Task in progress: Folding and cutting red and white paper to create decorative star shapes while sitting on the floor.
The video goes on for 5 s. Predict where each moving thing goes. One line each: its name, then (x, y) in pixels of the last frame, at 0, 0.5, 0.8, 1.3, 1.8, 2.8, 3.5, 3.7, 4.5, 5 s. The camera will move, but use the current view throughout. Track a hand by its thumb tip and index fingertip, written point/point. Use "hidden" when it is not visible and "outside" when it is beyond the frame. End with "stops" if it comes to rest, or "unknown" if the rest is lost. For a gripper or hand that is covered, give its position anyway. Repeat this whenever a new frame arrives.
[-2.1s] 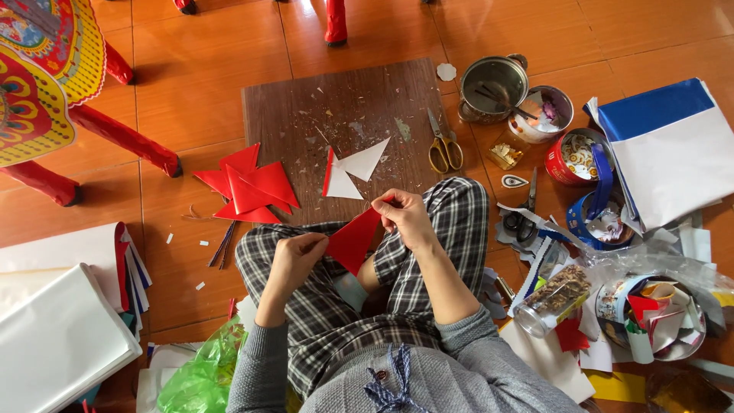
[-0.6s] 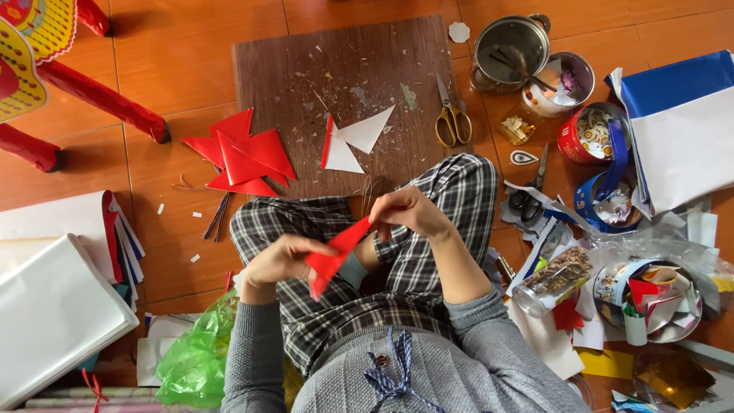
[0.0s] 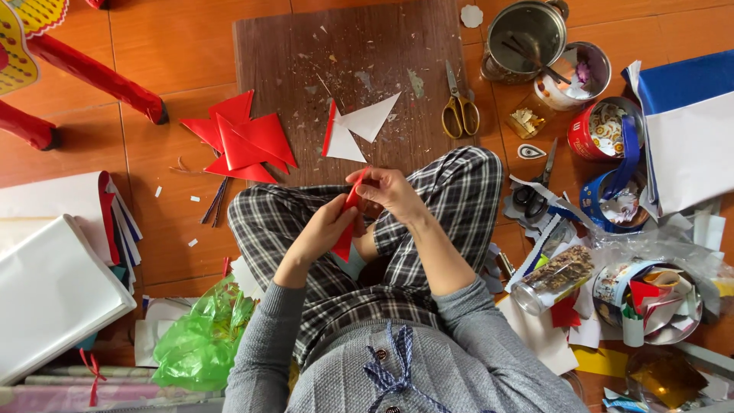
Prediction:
red folded paper triangle with white back: (349, 221) (359, 205) (359, 204) (359, 203) (335, 205) (380, 177) (354, 217) (347, 225) (365, 195) (305, 184)
left hand: (364, 210)/(367, 212) (367, 204)/(367, 210) (367, 203)/(367, 213) (362, 196)/(364, 212) (338, 194)/(344, 205) (335, 229)/(336, 226) (353, 199)/(358, 201) (351, 204)/(354, 209) (334, 224)/(341, 223) (298, 185)/(305, 183)
right hand: (354, 193)/(353, 184) (366, 173)/(361, 171) (368, 171)/(364, 170) (368, 166)/(364, 168) (332, 189)/(332, 184) (407, 138)/(403, 141) (355, 184)/(356, 185) (358, 175)/(357, 179) (380, 159)/(380, 162) (328, 214)/(323, 203)

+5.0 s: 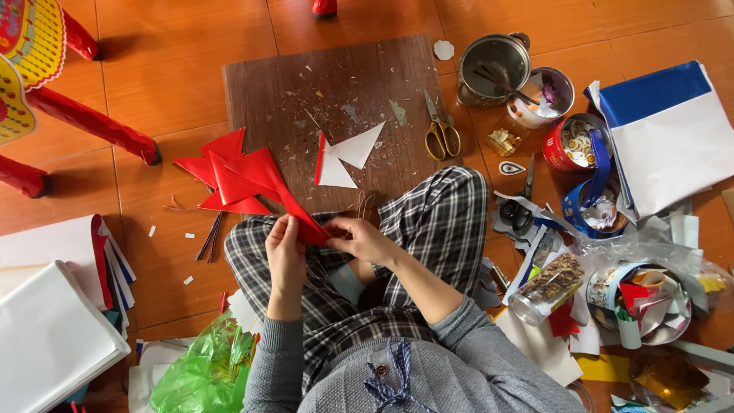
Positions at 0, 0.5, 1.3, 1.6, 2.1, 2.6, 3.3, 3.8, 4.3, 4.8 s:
red folded paper triangle with white back: (300, 216) (301, 218) (318, 197) (327, 186) (332, 186) (328, 182) (380, 105) (397, 79) stops
white folded paper triangle with red edge: (331, 168) (331, 168) (331, 168) (331, 168) (331, 168) (331, 168) (331, 168) (331, 168) (332, 168) (325, 198)
left hand: (293, 218)/(300, 215) (299, 221)/(299, 211) (315, 212)/(311, 204) (319, 202)/(317, 195) (319, 197)/(319, 195) (313, 212)/(304, 190) (316, 191)/(313, 185) (321, 177)/(312, 178) (316, 178)/(311, 178) (307, 191)/(311, 192)
right hand: (324, 243)/(318, 233) (325, 241)/(312, 225) (330, 201)/(331, 184) (341, 191)/(343, 185) (351, 186)/(351, 189) (348, 183)/(348, 179) (392, 104)/(390, 101) (398, 89)/(414, 62) (354, 153)/(347, 143) (321, 185)/(301, 170)

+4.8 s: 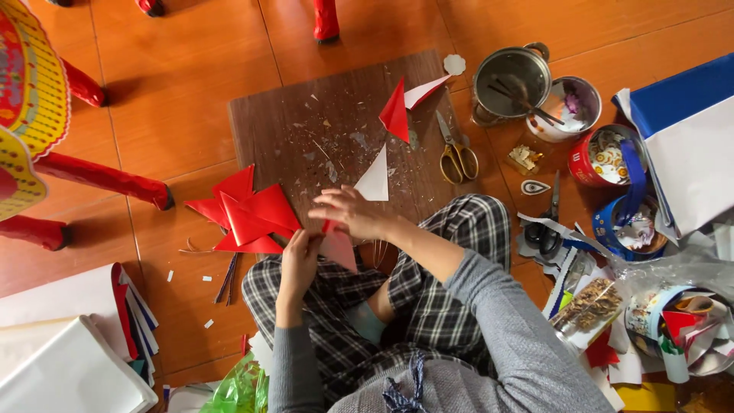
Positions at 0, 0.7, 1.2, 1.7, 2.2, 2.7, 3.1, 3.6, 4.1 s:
white folded paper triangle with red edge: (337, 245) (368, 329) (374, 336) (371, 309) (349, 292) (320, 235) (310, 223) (309, 218) (245, 228)
gold-handled scissors: (454, 153) (454, 153) (454, 153) (454, 153) (454, 153) (454, 153) (453, 138) (461, 140) (408, 204)
left hand: (319, 238)/(322, 238) (362, 288)/(350, 268) (354, 276)/(357, 274) (346, 288)/(342, 286) (317, 271)/(321, 272) (349, 230)/(349, 228) (329, 225)/(326, 225) (336, 223)/(326, 220) (301, 220)/(263, 213)
right hand: (333, 226)/(311, 214) (354, 272)/(351, 251) (359, 281)/(358, 265) (378, 254)/(375, 250) (378, 237)/(380, 236) (358, 233)/(359, 227) (442, 158)/(448, 154) (454, 169)/(461, 142) (403, 231)/(398, 212)

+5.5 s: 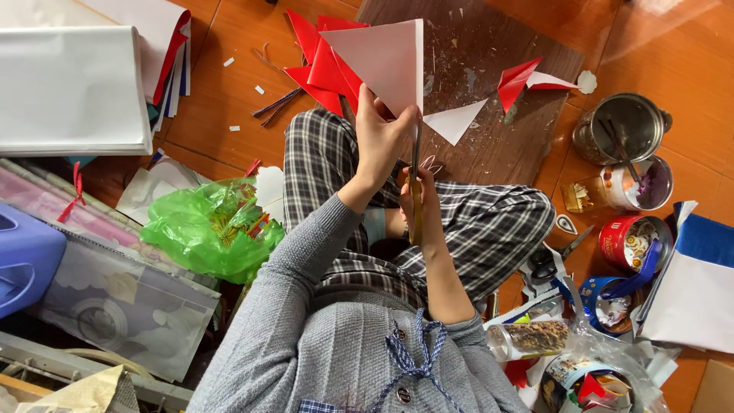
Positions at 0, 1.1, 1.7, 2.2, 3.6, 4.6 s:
white folded paper triangle with red edge: (384, 60) (404, 69) (415, 93) (420, 111) (369, 102) (426, 128)
gold-handled scissors: (415, 178) (421, 175) (431, 175) (438, 175) (462, 116) (517, 160)
left hand: (414, 111)/(382, 78) (422, 121)/(401, 91) (431, 142)/(415, 109) (429, 157)/(420, 130) (381, 136)/(370, 119) (410, 121)/(419, 103)
right hand: (403, 195)/(405, 171) (405, 182)/(409, 167) (418, 182)/(417, 170) (423, 176)/(419, 172) (450, 123)/(453, 123) (434, 130)/(439, 130)

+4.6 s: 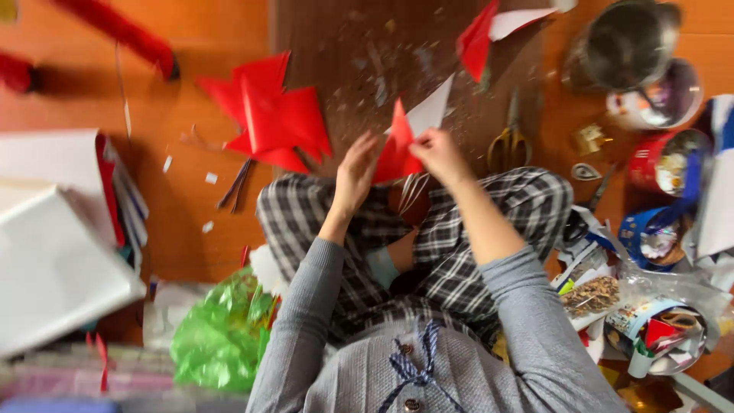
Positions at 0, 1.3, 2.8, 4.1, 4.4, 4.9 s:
white folded paper triangle with red edge: (397, 149) (422, 108) (420, 118) stops
red folded paper triangle with white back: (303, 111) (303, 111) (333, 128) (391, 239) (397, 263) (388, 285)
thin red paper strip: hidden (366, 150) hidden (365, 184) stops
left hand: (377, 159)/(378, 137) (355, 144)/(351, 137) (346, 142)/(338, 139) (384, 251)/(385, 253) (392, 265)/(392, 264) (402, 272)/(404, 271)
right hand: (406, 146)/(412, 141) (410, 133)/(417, 121) (365, 158)/(369, 156) (441, 249)/(432, 249) (434, 254)/(431, 258) (416, 274)/(419, 281)

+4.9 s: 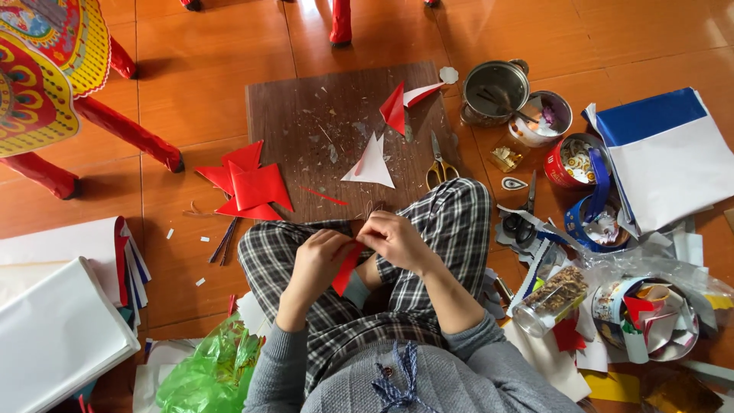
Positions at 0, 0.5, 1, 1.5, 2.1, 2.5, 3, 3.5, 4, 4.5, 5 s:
red folded paper triangle with white back: (346, 266) (342, 231) (344, 235) (349, 236) (352, 228) (347, 222) (350, 210) (353, 222) (344, 279) (355, 248) (360, 199)
left hand: (350, 243)/(351, 241) (327, 217)/(335, 214) (340, 222)/(345, 222) (350, 220)/(348, 225) (341, 216)/(340, 215) (335, 221)/(335, 216) (339, 219)/(337, 204) (334, 220)/(335, 218) (344, 243)/(345, 241) (354, 235)/(353, 232) (348, 240)/(319, 190)
right hand: (357, 237)/(360, 242) (355, 247)/(356, 241) (352, 238)/(359, 243) (361, 229)/(369, 242) (495, 394)/(467, 407) (339, 232)/(342, 231) (340, 226)/(344, 228) (336, 237)/(347, 234) (348, 255)/(348, 249) (356, 232)/(352, 208) (406, 181)/(409, 189)

